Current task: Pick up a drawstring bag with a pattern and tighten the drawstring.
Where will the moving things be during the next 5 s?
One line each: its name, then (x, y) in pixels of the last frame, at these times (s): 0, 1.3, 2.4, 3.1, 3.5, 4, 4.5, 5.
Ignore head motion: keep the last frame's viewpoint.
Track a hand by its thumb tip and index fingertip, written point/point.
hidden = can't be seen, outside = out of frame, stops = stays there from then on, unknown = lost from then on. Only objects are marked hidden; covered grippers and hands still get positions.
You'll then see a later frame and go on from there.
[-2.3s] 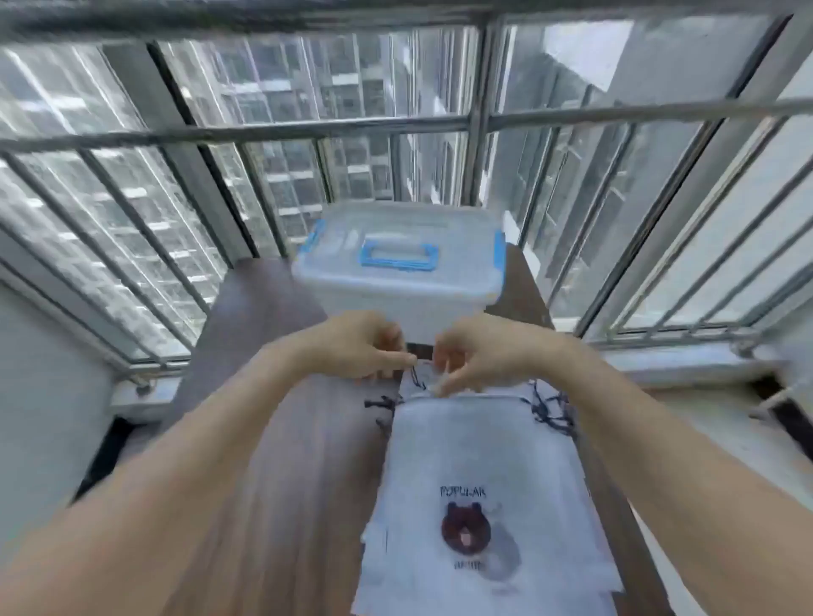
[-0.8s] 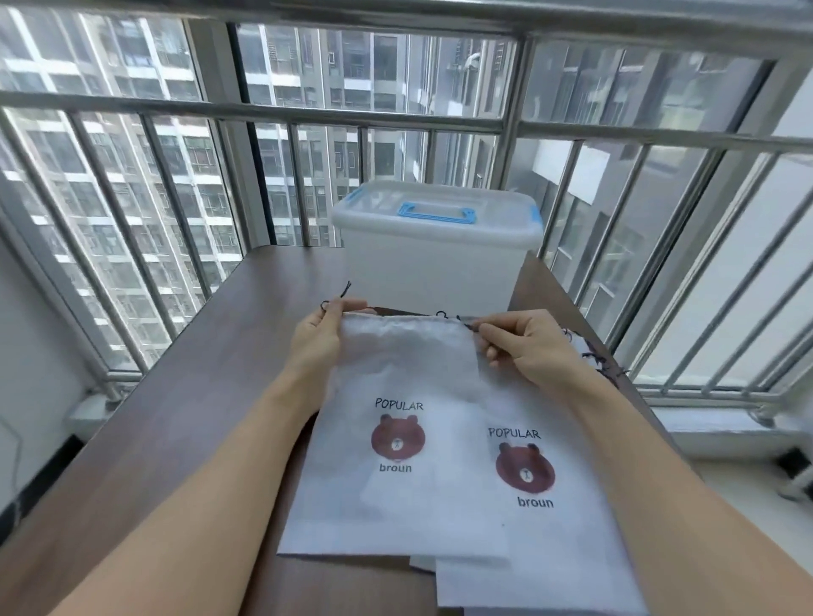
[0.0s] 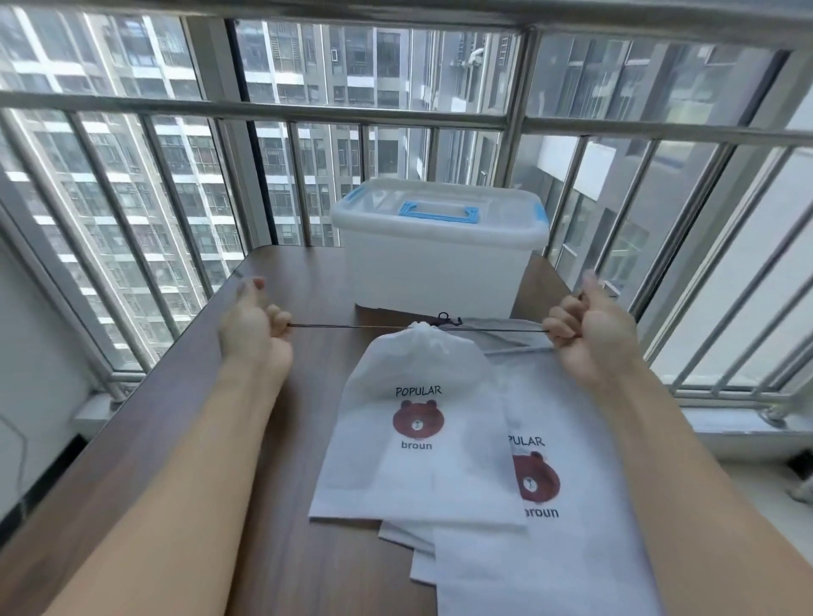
white drawstring bag with bear print: (418, 427) (423, 428) (432, 431) (433, 445) (430, 440) (406, 441) (431, 447) (446, 448)
left hand: (251, 281)/(262, 286) (445, 324)/(444, 355) (387, 281)/(423, 288) (409, 292)/(453, 311) (337, 286)/(352, 304) (400, 322)/(371, 280) (425, 322)/(392, 362) (415, 310)/(434, 332)
right hand: (583, 275)/(590, 306) (435, 325)/(429, 330) (446, 323)/(461, 321) (469, 290)/(418, 316) (512, 294)/(503, 284) (430, 370)/(447, 363) (450, 333)/(488, 363) (458, 311)/(462, 343)

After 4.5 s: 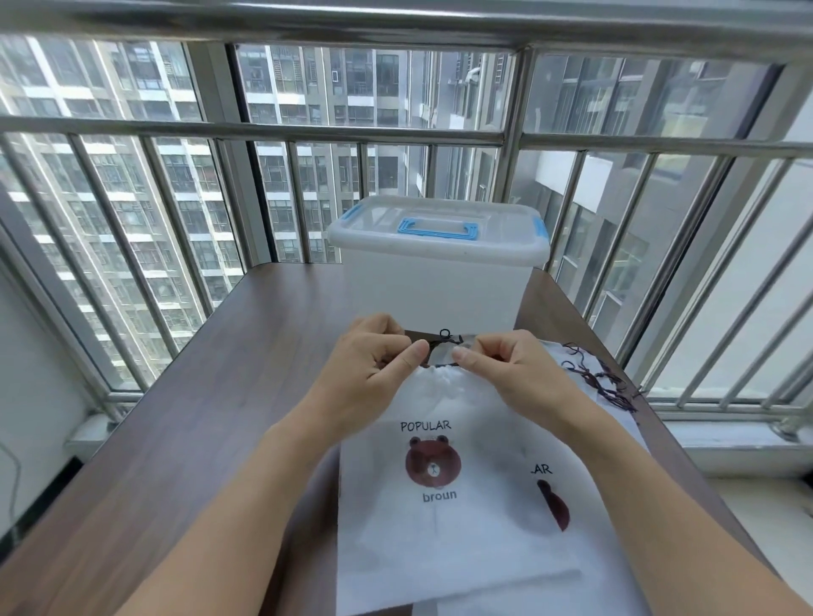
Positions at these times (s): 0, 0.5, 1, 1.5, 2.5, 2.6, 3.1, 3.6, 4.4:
white drawstring bag with bear print: (433, 472) (449, 474) (442, 492) (460, 500) (457, 508) (458, 508) (460, 512) (476, 510) (471, 502)
left hand: (425, 341)/(391, 384) (414, 329)/(435, 352) (431, 347)/(453, 360) (441, 362)/(443, 394) (449, 362)/(458, 356) (450, 363)/(452, 356) (457, 372)/(465, 375) (473, 403)/(465, 381) (418, 337)/(446, 369)
right hand: (451, 352)/(491, 383) (459, 329)/(464, 363) (459, 344)/(449, 361) (445, 363)/(438, 352) (476, 339)/(478, 350) (478, 339)/(482, 348) (477, 337)/(486, 349) (460, 350)/(456, 351) (452, 359)/(453, 364)

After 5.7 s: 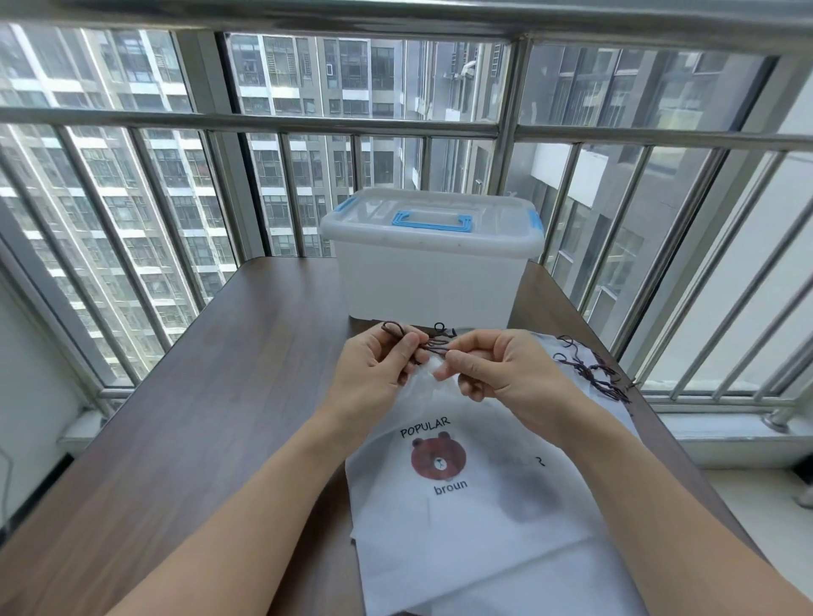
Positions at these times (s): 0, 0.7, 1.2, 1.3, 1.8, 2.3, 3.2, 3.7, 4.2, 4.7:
white drawstring bag with bear print: (441, 467) (460, 461) (460, 466) (460, 467) (429, 469) (425, 471) (424, 472) (433, 470) stops
left hand: (413, 338)/(425, 341) (432, 345)/(436, 345) (437, 350)/(441, 344) (438, 353)/(442, 346) (439, 356)/(444, 347) (434, 350)/(436, 342) (436, 351)/(438, 346) (435, 353)/(442, 347) (436, 360)/(443, 352) (444, 359)/(449, 353)
right hand: (449, 356)/(443, 359) (434, 358)/(443, 360) (437, 363)/(449, 354) (437, 362)/(443, 333) (437, 376)/(426, 367) (461, 363)/(466, 363) (470, 347)/(454, 345) (438, 370)/(447, 355) (434, 373)/(445, 376) (445, 369)/(475, 380)

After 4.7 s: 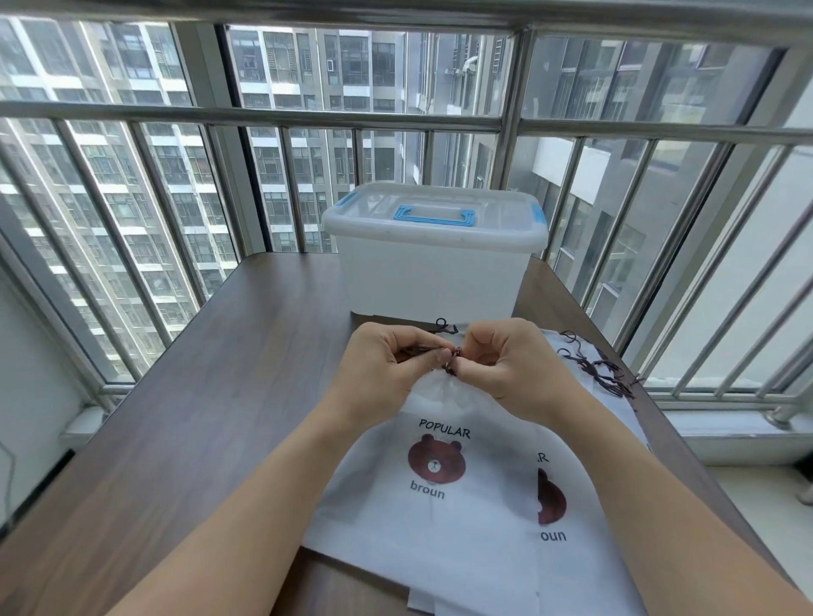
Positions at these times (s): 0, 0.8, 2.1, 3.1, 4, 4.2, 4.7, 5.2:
white drawstring bag with bear print: (434, 469) (424, 480) (426, 476) (423, 466) (413, 451) (418, 454) (426, 448) (416, 442)
left hand: (446, 354)/(452, 348) (443, 360)/(448, 348) (451, 358)/(459, 344) (445, 357)/(446, 348) (439, 348)/(444, 336) (451, 354)/(445, 343) (447, 345)/(447, 350) (425, 341)/(425, 341)
right hand: (447, 364)/(477, 376) (465, 365)/(470, 371) (459, 338)/(442, 349) (443, 369)/(440, 369) (442, 336)/(434, 348) (445, 336)/(437, 346) (446, 334)/(447, 350) (451, 331)/(452, 355)

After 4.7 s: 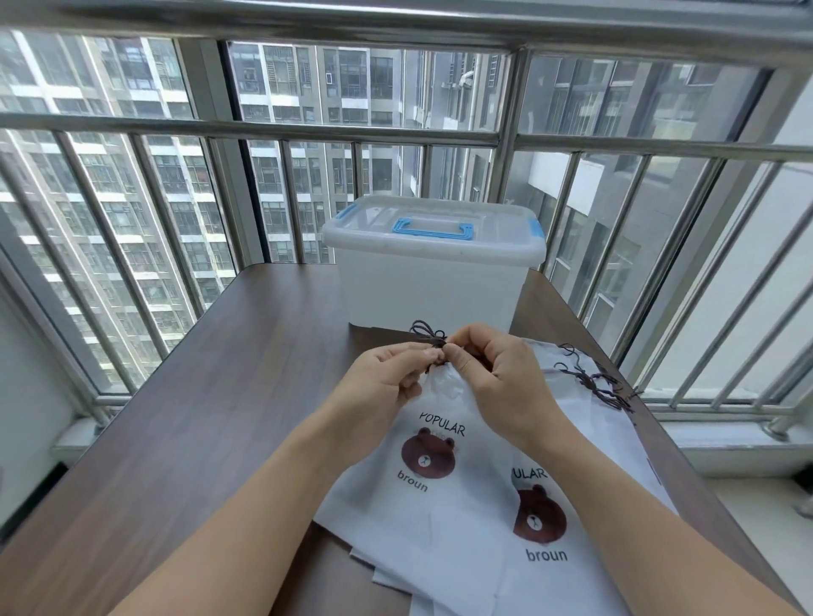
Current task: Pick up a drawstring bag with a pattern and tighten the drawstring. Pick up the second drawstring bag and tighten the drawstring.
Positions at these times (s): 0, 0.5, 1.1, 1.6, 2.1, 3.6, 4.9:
white drawstring bag with bear print: (426, 464) (419, 456) (410, 461) (407, 460) (433, 474) (403, 458) (315, 386)
left hand: (447, 359)/(447, 364) (424, 354)/(425, 355) (440, 358)/(418, 337) (437, 368)/(444, 353) (438, 364)/(452, 372) (395, 327)/(403, 345) (324, 302)/(302, 293)
right hand: (445, 347)/(446, 364) (451, 344)/(451, 368) (444, 350)/(444, 368) (443, 360)/(443, 373) (447, 352)/(443, 358) (482, 314)/(465, 338) (426, 370)/(430, 336)

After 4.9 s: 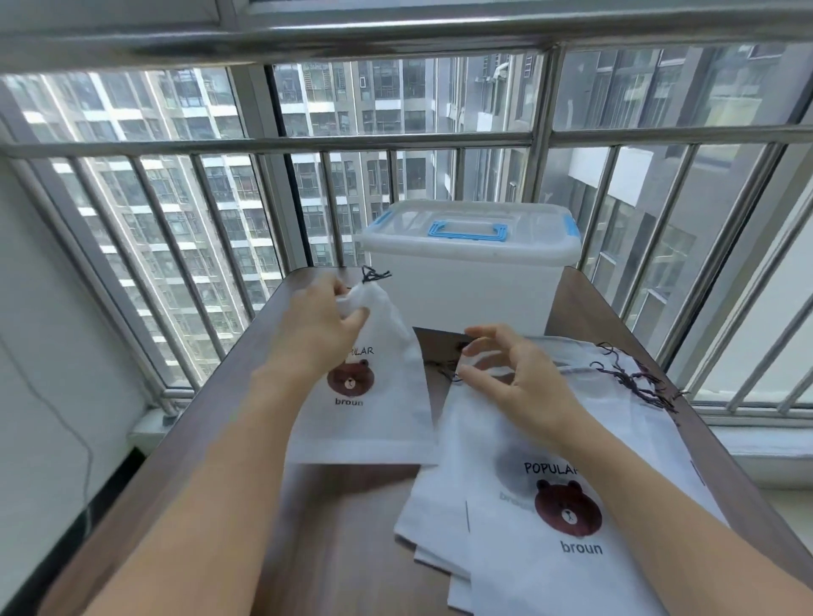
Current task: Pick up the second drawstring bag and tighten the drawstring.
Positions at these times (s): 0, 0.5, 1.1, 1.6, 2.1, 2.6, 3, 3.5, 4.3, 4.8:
white drawstring bag with bear print: (358, 381) (306, 360) (319, 358) stops
white drawstring bag with bear print: (568, 509) (568, 509) (555, 490) (467, 452) (486, 433) (473, 431) (466, 408) (469, 420) (467, 425) (465, 426)
left hand: (365, 304)/(344, 295) (354, 326)/(332, 312) (487, 375)/(486, 355) (424, 333)/(403, 356) (365, 302)/(371, 319) (338, 291)/(341, 314) (298, 293)/(294, 312) (479, 346)/(486, 303) (492, 356)/(491, 333) (480, 348)/(485, 353)
right hand: (461, 367)/(464, 335) (492, 392)/(495, 369) (488, 355)/(498, 355) (530, 324)/(547, 360) (593, 303)/(599, 326) (595, 295)/(612, 327) (642, 287)/(659, 319) (529, 324)/(516, 315) (497, 346)/(493, 353) (485, 372)/(487, 388)

